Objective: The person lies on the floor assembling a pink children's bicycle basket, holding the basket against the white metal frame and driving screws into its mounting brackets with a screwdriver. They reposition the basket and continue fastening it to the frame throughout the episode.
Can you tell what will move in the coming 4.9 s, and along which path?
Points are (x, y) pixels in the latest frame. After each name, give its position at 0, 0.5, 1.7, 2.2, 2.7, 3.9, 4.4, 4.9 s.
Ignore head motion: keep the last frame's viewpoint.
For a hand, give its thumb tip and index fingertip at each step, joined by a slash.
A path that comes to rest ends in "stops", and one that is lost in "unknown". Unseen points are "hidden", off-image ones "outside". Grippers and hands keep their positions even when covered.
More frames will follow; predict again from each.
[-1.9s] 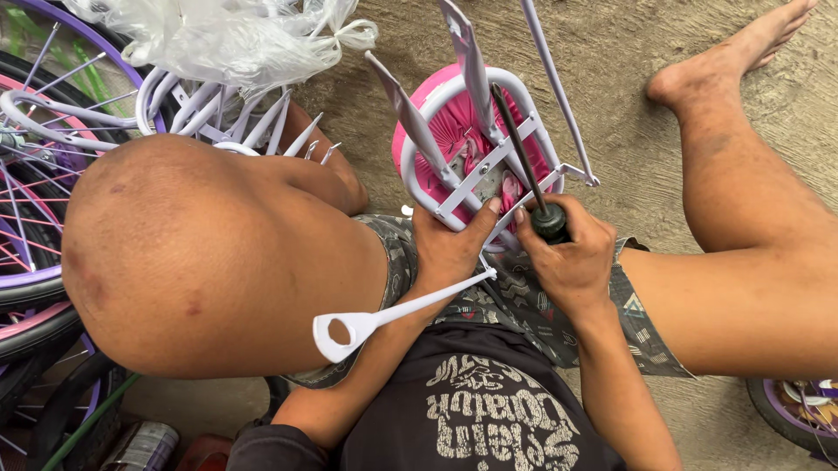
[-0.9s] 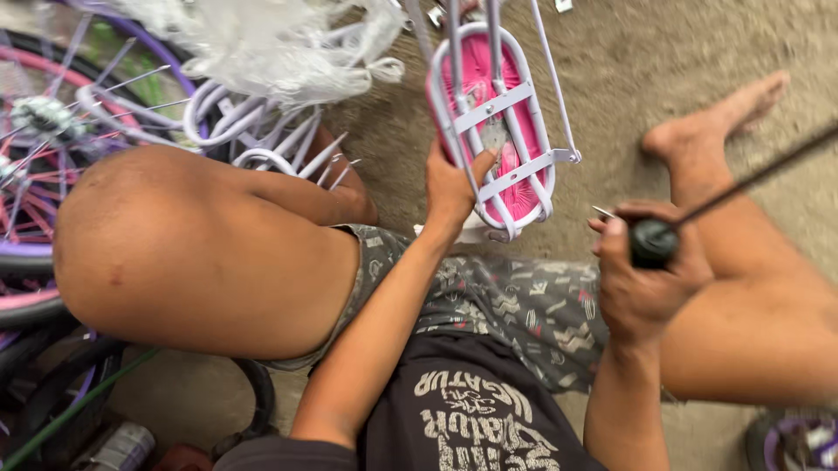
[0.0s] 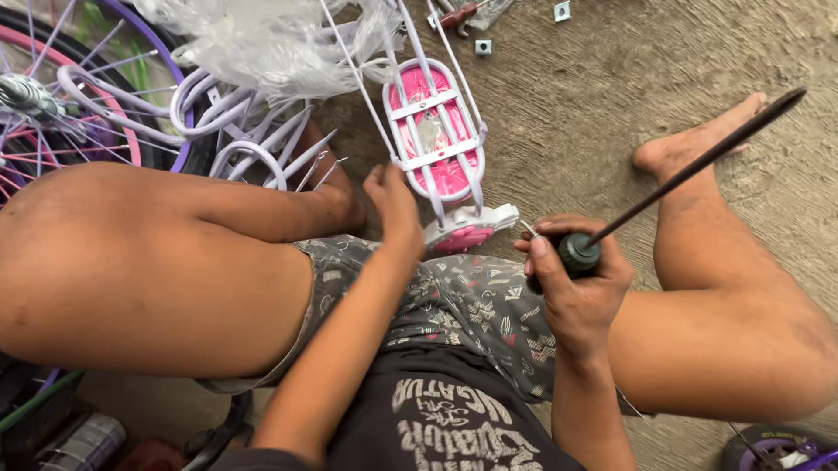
green-handled screwdriver: (622, 220) (545, 186) (504, 271) (508, 275) (499, 275) (477, 266) (478, 273) (476, 275)
small silver screw: (529, 228) (461, 209) (426, 161) (432, 164) (425, 160) (427, 149) stops
left hand: (396, 154)/(389, 153) (451, 211)/(465, 199) (420, 170)/(444, 166) (421, 164)/(443, 164) (427, 168)/(443, 171) (415, 158)/(454, 150) stops
right hand: (538, 239)/(547, 231) (469, 229)/(475, 215) (511, 316)/(515, 275) (522, 324)/(525, 285) (521, 328)/(519, 289) (489, 314)/(487, 274) (510, 315)/(486, 280) (510, 313)/(483, 279)

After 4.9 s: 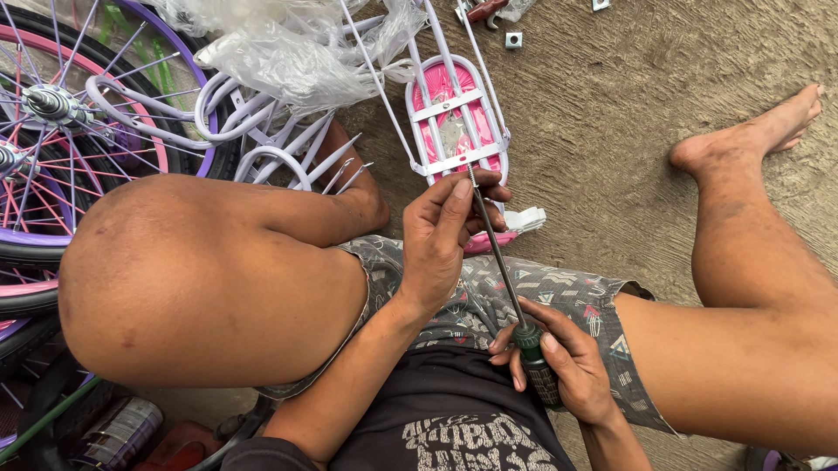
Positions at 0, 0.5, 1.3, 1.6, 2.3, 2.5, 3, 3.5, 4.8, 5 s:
white bicycle rack with pink seat pad and winged backrest: (456, 128) (456, 128) (456, 128) (456, 128) (457, 130) (458, 121) (494, 65) (469, 60) (535, 50) (543, 47)
green-handled screwdriver: (512, 294) (510, 294) (507, 291) (532, 295) (597, 304) (616, 306) (675, 295) (677, 300) (665, 300) (665, 298)
small silver screw: (471, 174) (470, 174) (476, 174) (510, 170) (587, 167) (586, 177) (581, 153) (569, 154) hidden hidden
left hand: (464, 186)/(496, 178) (464, 188)/(496, 181) (460, 185)/(504, 173) (432, 174)/(440, 160) (449, 153)/(451, 150) (452, 153)/(442, 143) (491, 143)/(458, 97) (479, 154)/(435, 92) (496, 176)/(448, 104) (498, 180)/(451, 104)
right hand: (547, 336)/(519, 299) (543, 335)/(518, 298) (531, 333)/(514, 311) (550, 337)/(537, 310) (589, 367)/(609, 325) (618, 374)/(635, 330) (702, 363)/(719, 310) (703, 367)/(735, 318) (709, 373)/(713, 311) (709, 369)/(716, 307)

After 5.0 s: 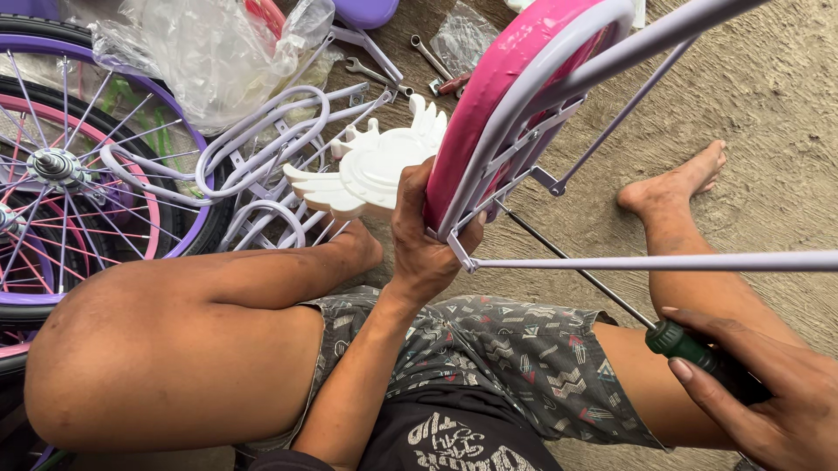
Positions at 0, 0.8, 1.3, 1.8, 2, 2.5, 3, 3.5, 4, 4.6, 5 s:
white bicycle rack with pink seat pad and winged backrest: (511, 115) (515, 119) (524, 121) (529, 124) (532, 125) (493, 122) (484, 119) (490, 123) (495, 111) (482, 152) (466, 152)
green-handled screwdriver: (631, 310) (633, 311) (633, 310) (634, 310) (634, 311) (619, 303) (586, 303) (569, 303) (575, 299) (582, 313) (582, 307)
left hand: (485, 216)/(446, 157) (487, 219)/(451, 159) (488, 220)/(455, 162) (491, 221)/(458, 163) (492, 221)/(459, 164) (479, 216)/(438, 160) (477, 208)/(428, 157) (472, 208)/(433, 165) (471, 198)/(429, 157) (464, 206)/(417, 171) (459, 211)/(410, 173)
right hand: (676, 367)/(672, 313) (670, 365)/(673, 318) (676, 366)/(673, 319) (675, 365)/(669, 311) (675, 364)/(669, 313) (661, 371)/(677, 318) (634, 373)/(640, 323) (628, 377)/(620, 333) (622, 365)/(635, 326) (631, 370)/(638, 340) (627, 375)/(647, 343)

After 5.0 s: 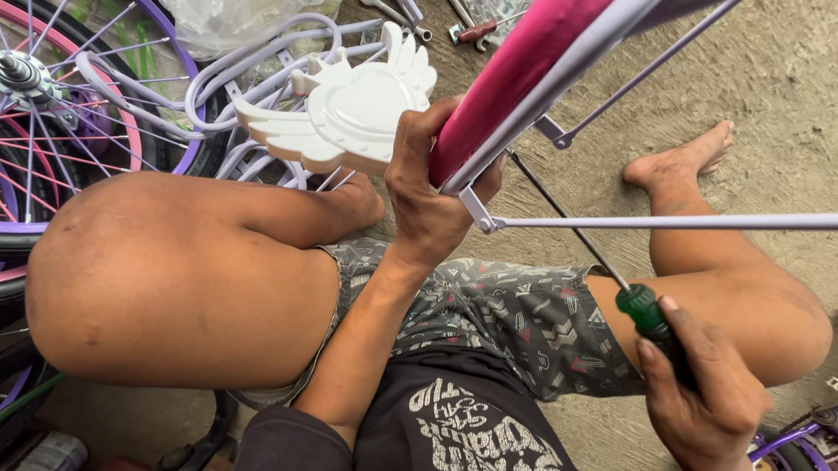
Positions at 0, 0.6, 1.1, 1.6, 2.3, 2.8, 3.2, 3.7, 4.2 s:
white bicycle rack with pink seat pad and winged backrest: (534, 79) (572, 78) (587, 74) (598, 89) (600, 93) (600, 84) (608, 94) (563, 222) (586, 247)
green-handled screwdriver: (608, 268) (599, 277) (621, 278) (614, 288) (609, 297) (608, 295) (616, 300) (562, 370) (563, 394)
left hand: (501, 155)/(459, 105) (506, 160)/(466, 107) (514, 171)/(474, 109) (505, 179)/(483, 117) (501, 182)/(481, 120) (509, 177)/(481, 118) (506, 189)/(485, 127) (490, 268)/(481, 215) (507, 287)/(507, 234)
right hand: (648, 336)/(672, 306) (636, 337)/(652, 310) (666, 339)/(683, 305) (688, 334)/(661, 315) (681, 343)/(632, 326) (671, 364)/(673, 331) (640, 363)/(667, 331) (584, 417)/(608, 384) (585, 443)/(599, 415)

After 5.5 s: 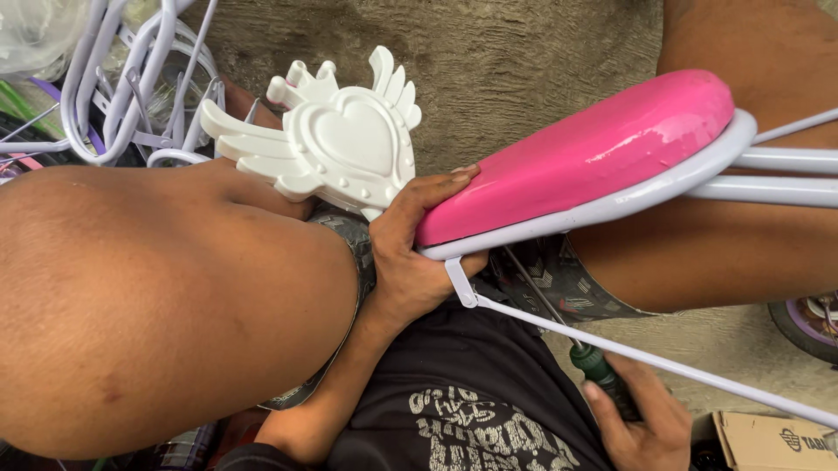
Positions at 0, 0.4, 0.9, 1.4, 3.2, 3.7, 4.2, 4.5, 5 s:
white bicycle rack with pink seat pad and winged backrest: (579, 167) (564, 158) (547, 154) (517, 150) (511, 142) (519, 148) (537, 166) (534, 164) (518, 167)
green-handled screwdriver: (570, 334) (556, 321) (550, 304) (533, 282) hidden (518, 262) (556, 319) (548, 325) (534, 316)
left hand: (485, 241)/(464, 179) (478, 230)/(457, 171) (478, 225)/(455, 165) (468, 210)/(444, 156) (471, 200)/(445, 153) (471, 209)/(449, 154) (475, 227)/(451, 174) (481, 236)/(450, 177) (462, 233)/(435, 181)
right hand: (591, 387)/(611, 353) (581, 377)/(586, 350) (590, 347)/(583, 325) (548, 322)/(568, 298) unknown

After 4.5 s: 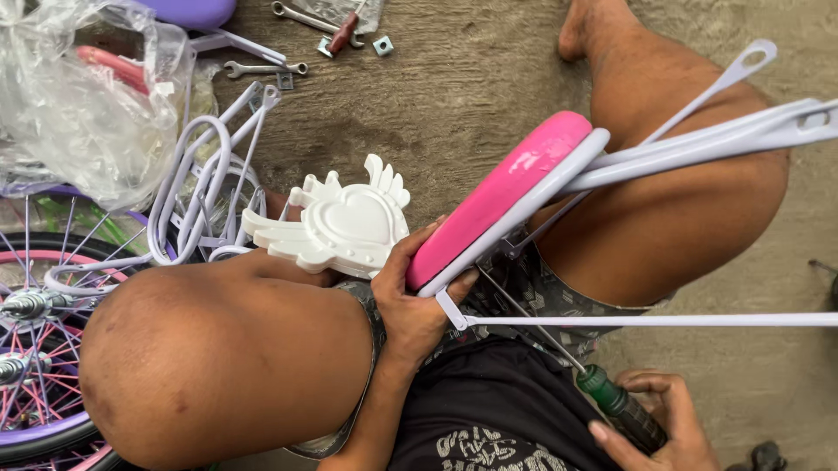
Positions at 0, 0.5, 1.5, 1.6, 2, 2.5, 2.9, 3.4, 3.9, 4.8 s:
green-handled screwdriver: (572, 360) (556, 354) (541, 364) (538, 366) (548, 366) (559, 369) (555, 373) (557, 339) (555, 364) (553, 367)
left hand: (475, 272)/(438, 226) (459, 273)/(427, 232) (455, 271)/(426, 239) (455, 269)/(425, 238) (453, 272)/(424, 241) (457, 275)/(429, 242) (460, 278)/(433, 239) (463, 265)/(434, 228) (456, 280)/(432, 237) (455, 283)/(430, 244)
right hand: (610, 409)/(632, 380) (607, 390)/(586, 370) (564, 420)/(569, 369) (562, 424)/(567, 371) (603, 407)/(562, 376) (588, 430)/(604, 394) (590, 423)/(591, 395) (586, 367)/(591, 340) (606, 405)/(582, 386) (613, 389)/(579, 390)

